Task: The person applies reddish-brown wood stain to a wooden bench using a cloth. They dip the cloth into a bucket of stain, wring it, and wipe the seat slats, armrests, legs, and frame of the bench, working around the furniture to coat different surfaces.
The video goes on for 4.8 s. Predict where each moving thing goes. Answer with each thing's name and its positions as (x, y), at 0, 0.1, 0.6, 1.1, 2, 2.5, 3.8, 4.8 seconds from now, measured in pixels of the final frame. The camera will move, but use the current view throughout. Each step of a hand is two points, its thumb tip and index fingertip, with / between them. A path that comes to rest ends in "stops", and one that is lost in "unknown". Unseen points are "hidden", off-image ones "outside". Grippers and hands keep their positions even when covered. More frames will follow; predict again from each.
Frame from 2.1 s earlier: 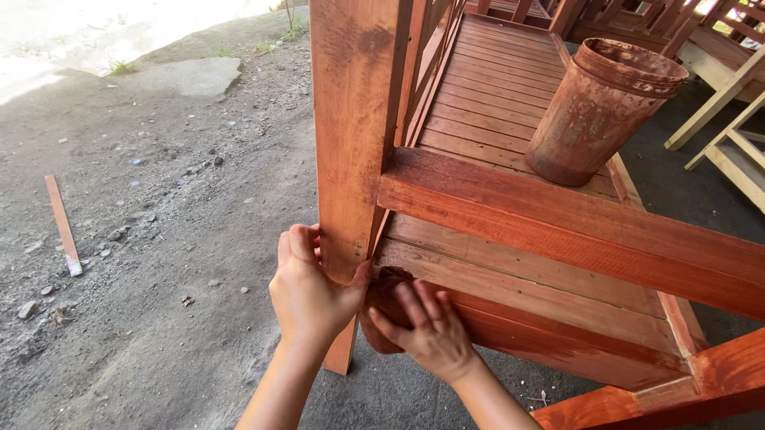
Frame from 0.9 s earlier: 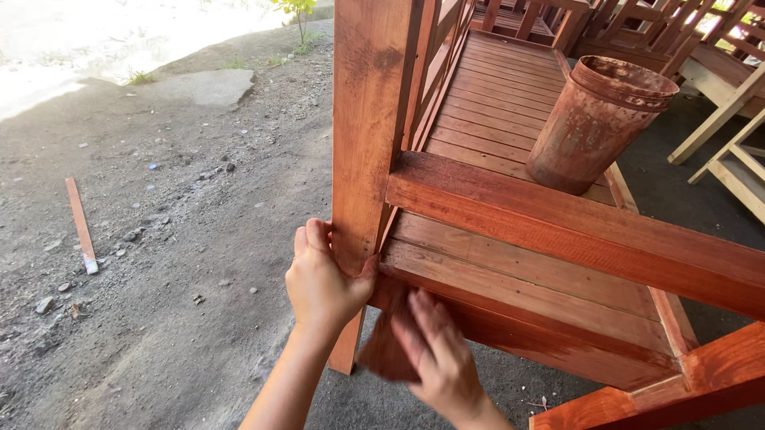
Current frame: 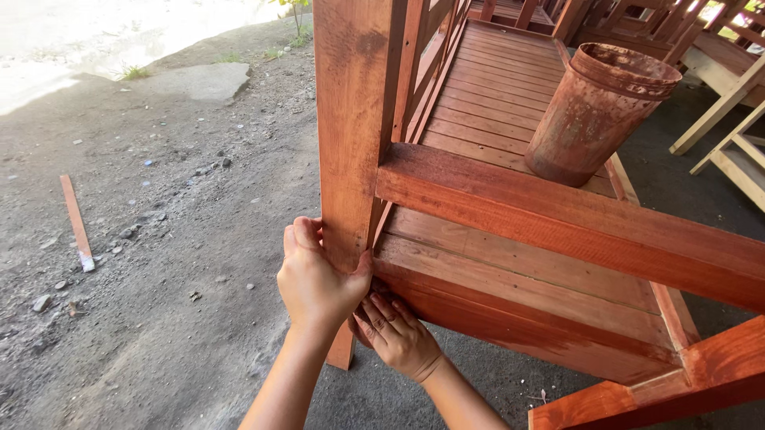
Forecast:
reddish-brown stained cloth: (366, 320) (365, 308) (372, 329) (378, 353) (539, 361) (378, 315) (530, 351) (544, 360)
left hand: (364, 251)/(321, 228) (363, 249)/(320, 225) (363, 250)/(320, 227) (362, 251)/(319, 227) (357, 253)/(313, 232) (363, 254)/(317, 230) (336, 256)/(290, 239) (505, 330)/(516, 301)
right hand: (352, 322)/(340, 297) (353, 329)/(345, 303) (376, 329)/(366, 300) (373, 340)/(360, 322) (554, 356)/(537, 339) (378, 303)/(374, 277) (498, 351)/(595, 355) (552, 366)/(605, 364)

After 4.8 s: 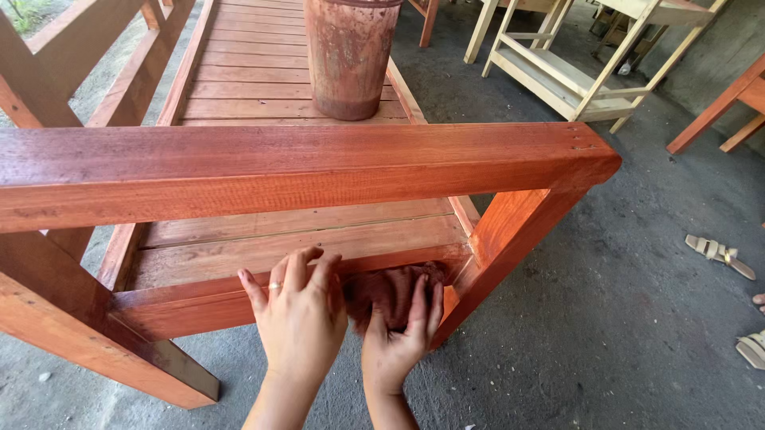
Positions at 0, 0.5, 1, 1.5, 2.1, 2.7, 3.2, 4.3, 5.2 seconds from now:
reddish-brown stained cloth: (385, 296) (430, 292) (364, 301) (357, 320) (410, 306) (420, 290) (407, 312) (304, 308) (429, 258)
left hand: (335, 289)/(335, 256) (309, 295)/(302, 270) (308, 312)/(297, 286) (308, 326)/(300, 301) (316, 330)/(319, 303) (300, 337)/(296, 313) (313, 345)/(311, 318) (140, 355)/(114, 346) (284, 337)/(271, 339)
right hand: (395, 297)/(431, 275) (427, 293)/(462, 269) (356, 310)/(395, 277) (367, 318)/(398, 280) (414, 301)/(439, 287) (426, 284)/(460, 272) (418, 303)/(441, 292) (297, 307)/(303, 262) (456, 277)/(440, 233)

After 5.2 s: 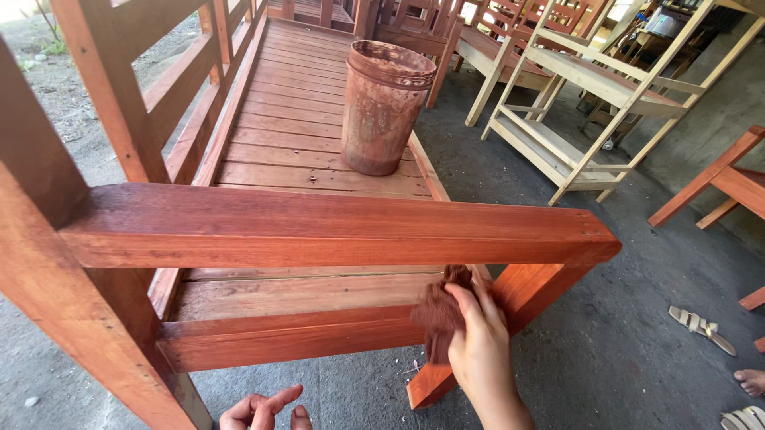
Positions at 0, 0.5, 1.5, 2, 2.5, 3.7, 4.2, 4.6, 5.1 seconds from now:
reddish-brown stained cloth: (440, 311) (438, 301) (180, 346) (373, 322) (188, 337) (164, 334) (170, 354) (164, 356) (151, 369)
left hand: (299, 378)/(288, 379) (318, 379)/(297, 367) (187, 406)/(177, 382) (49, 360)/outside (93, 340)/(14, 283) (56, 295)/(64, 282) (64, 286)/(58, 291) (59, 292)/(52, 295) (58, 289)/(51, 292)
right hand: (464, 331)/(452, 288) (443, 297)/(451, 268) (195, 349)/(164, 300) (389, 323)/(362, 294) (195, 331)/(178, 290) (165, 269)/(174, 253) (180, 292)/(189, 274) (174, 297)/(186, 271) (155, 330)/(174, 297)

